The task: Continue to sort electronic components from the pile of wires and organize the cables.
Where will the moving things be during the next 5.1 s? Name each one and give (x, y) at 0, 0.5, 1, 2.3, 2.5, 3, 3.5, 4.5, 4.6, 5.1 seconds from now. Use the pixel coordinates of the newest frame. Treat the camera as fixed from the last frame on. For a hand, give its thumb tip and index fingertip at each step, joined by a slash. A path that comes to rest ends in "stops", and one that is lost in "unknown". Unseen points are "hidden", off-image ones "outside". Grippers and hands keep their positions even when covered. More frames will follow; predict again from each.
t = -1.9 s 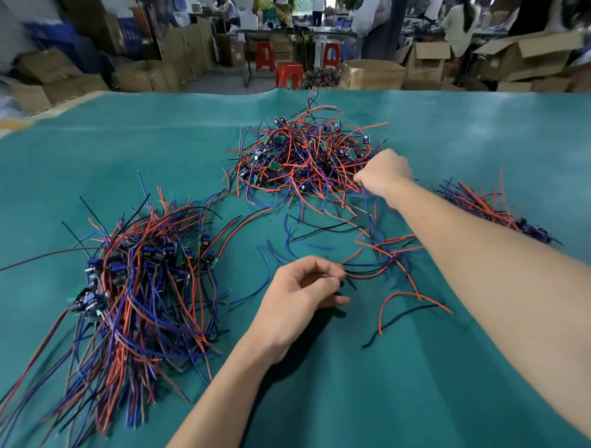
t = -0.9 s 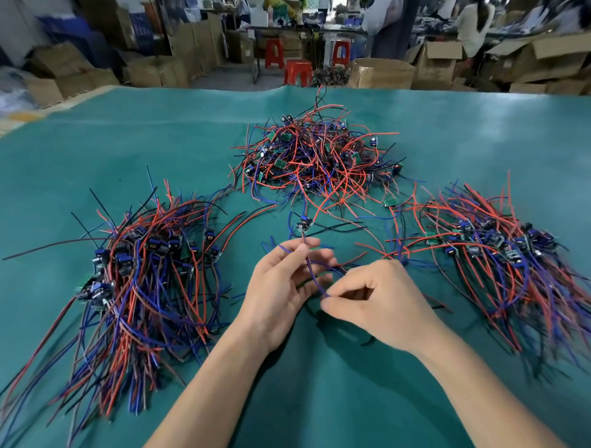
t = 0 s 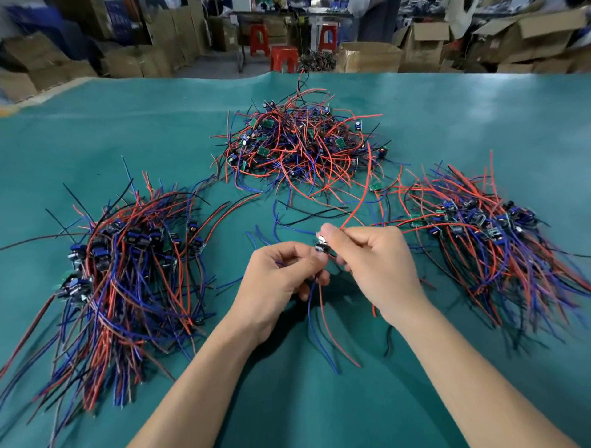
small circuit board with red and blue wires: (322, 244) (316, 236) (353, 228) hidden hidden hidden hidden hidden hidden hidden
small circuit board with red and blue wires: (340, 142) (340, 142) (340, 142) (340, 142) (339, 139) (337, 139) (325, 217) (313, 243) (315, 244) (332, 261)
left hand: (325, 258)/(324, 266) (317, 250)/(318, 260) (328, 264)/(339, 275) (291, 248)/(303, 245) (296, 250)/(307, 251) (297, 252)/(308, 254) (297, 237)/(312, 237) (314, 257)/(314, 252) (317, 256)/(317, 257) (332, 272)/(330, 278)
right hand: (325, 226)/(338, 259) (375, 208)/(363, 226) (336, 220)/(350, 246) (370, 159)/(372, 164) (343, 152)/(336, 133) (335, 142)/(338, 136) (322, 235)/(325, 214) (316, 230)/(316, 223) (319, 226)/(321, 222) (380, 197)/(383, 199)

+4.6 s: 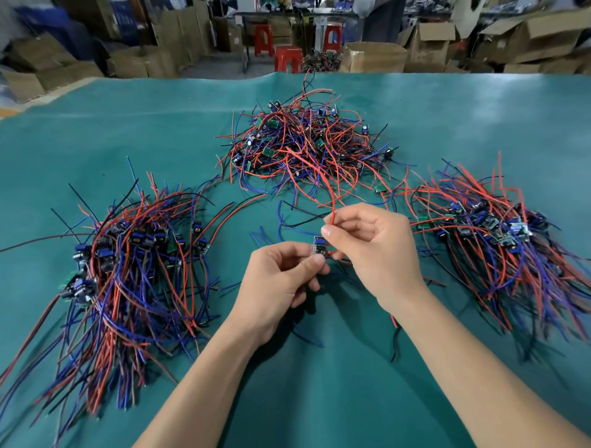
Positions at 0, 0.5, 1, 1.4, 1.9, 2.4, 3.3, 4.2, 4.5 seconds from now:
small circuit board with red and blue wires: (320, 246) (338, 264) (316, 241) (324, 243) (365, 208) (388, 189) hidden hidden hidden
small circuit board with red and blue wires: hidden hidden hidden hidden hidden hidden hidden (402, 111) (337, 217)
left hand: (322, 258)/(322, 259) (337, 274)/(336, 280) (318, 253)/(316, 257) (324, 253)/(328, 262) (332, 267)/(346, 270) (339, 271)/(346, 273) (338, 271)/(341, 271) (331, 267)/(338, 261) (306, 232)/(328, 243)
right hand: (325, 228)/(327, 224) (386, 199)/(390, 201) (357, 210)/(351, 217) (316, 240)/(323, 240) (364, 197)/(369, 208) (392, 180)/(396, 189) (408, 183)/(408, 182) (407, 114)/(408, 105) (341, 227)/(324, 206)

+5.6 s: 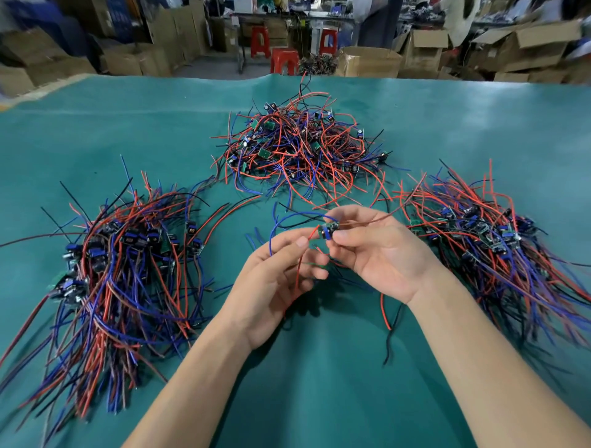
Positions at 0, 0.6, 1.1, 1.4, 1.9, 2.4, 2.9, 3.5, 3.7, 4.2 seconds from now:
small circuit board with red and blue wires: (329, 230) (320, 248) (322, 248) (320, 252) (329, 261) (298, 241) (377, 185) (491, 231) hidden hidden
left hand: (308, 243)/(324, 237) (319, 246)/(320, 254) (319, 251)/(314, 261) (314, 249)/(299, 264) (326, 262)/(297, 275) (295, 238)/(302, 245) (328, 258)/(339, 269) (317, 263)/(326, 264) (327, 262)/(329, 265) (322, 262)/(330, 269)
right hand: (332, 241)/(325, 219) (316, 249)/(330, 241) (321, 229)/(322, 225) (318, 230)/(325, 237) (379, 192)/(377, 207) (301, 225)/(301, 244) (364, 191)/(364, 192) (482, 229)/(496, 216) (390, 191)/(384, 192) (348, 166)/(350, 161)

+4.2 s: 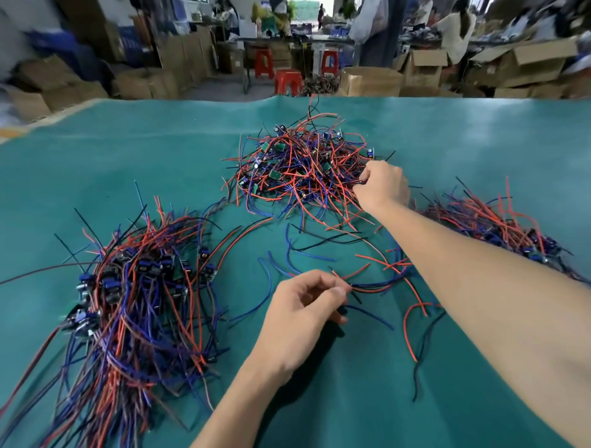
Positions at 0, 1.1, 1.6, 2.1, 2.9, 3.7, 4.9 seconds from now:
small circuit board with red, black and grey wires: (360, 183) (331, 277) (348, 288) (331, 274) (350, 267) (521, 243) hidden
left hand: (342, 292)/(349, 297) (334, 282)/(347, 282) (354, 293)/(362, 307) (336, 286)/(334, 279) (349, 295)/(350, 287) (347, 298)/(358, 308) (338, 299)/(354, 302)
right hand: (360, 187)/(362, 181) (341, 280)/(337, 273) (347, 259)/(346, 271) (333, 284)/(329, 279) (344, 277)/(341, 273) (518, 198)/(519, 201) (400, 165)/(407, 157)

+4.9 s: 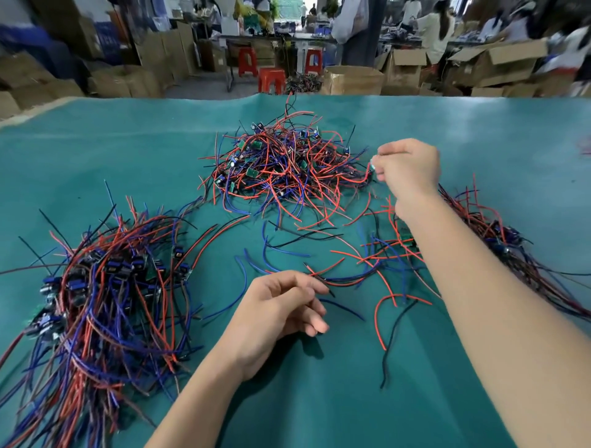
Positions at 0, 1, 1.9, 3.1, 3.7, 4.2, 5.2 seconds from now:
small circuit board with red and black wires: (373, 167) (315, 270) (311, 285) (362, 274) (503, 240) hidden hidden
small circuit board with red and blue wires: hidden hidden hidden hidden hidden (299, 190) (315, 277)
left hand: (311, 292)/(326, 294) (318, 285)/(317, 290) (310, 281)/(315, 273) (270, 261)/(279, 265) (268, 264)/(280, 272) (287, 270)/(292, 281) (284, 270)/(269, 256)
right hand: (372, 161)/(378, 153) (322, 273)/(306, 263) (314, 290)/(318, 280) (372, 280)/(372, 271) (491, 226)/(495, 206) (308, 195)/(295, 186) (321, 283)/(310, 275)

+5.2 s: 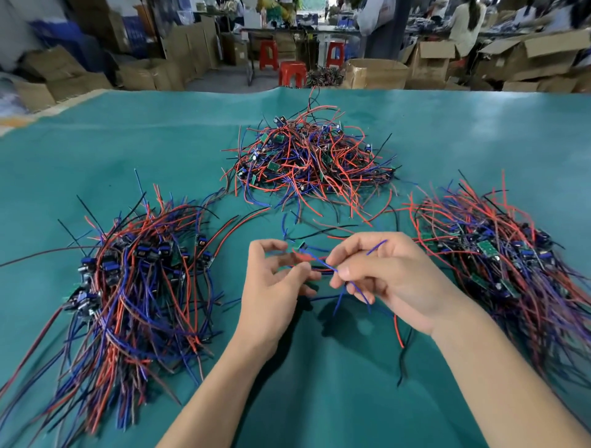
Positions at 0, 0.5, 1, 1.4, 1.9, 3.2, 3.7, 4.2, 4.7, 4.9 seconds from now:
small circuit board with red and blue wires: (334, 271) (322, 258) (335, 268) (365, 248) (395, 236) hidden hidden hidden hidden hidden
loose red wire: hidden hidden hidden hidden hidden (327, 289) (371, 246) (371, 246) (371, 246) hidden
small green circuit board with wires: hidden hidden hidden hidden hidden hidden hidden (334, 170) (342, 181) (325, 257)
left hand: (303, 262)/(289, 247) (318, 266)/(322, 267) (331, 275)/(338, 277) (333, 279)/(344, 288) (313, 246)/(345, 279) (324, 277)/(325, 245) (318, 279)/(325, 264) (321, 280)/(326, 267) (318, 269)/(323, 257) (298, 243)/(320, 251)
right hand: (341, 277)/(330, 268) (366, 234)/(356, 215) (330, 258)/(333, 265) (362, 235)/(367, 243) (391, 227)/(388, 228) (336, 235)/(339, 245) (476, 156)/(501, 175) (342, 177)/(332, 171) (358, 201)/(353, 185) (334, 265)/(320, 257)

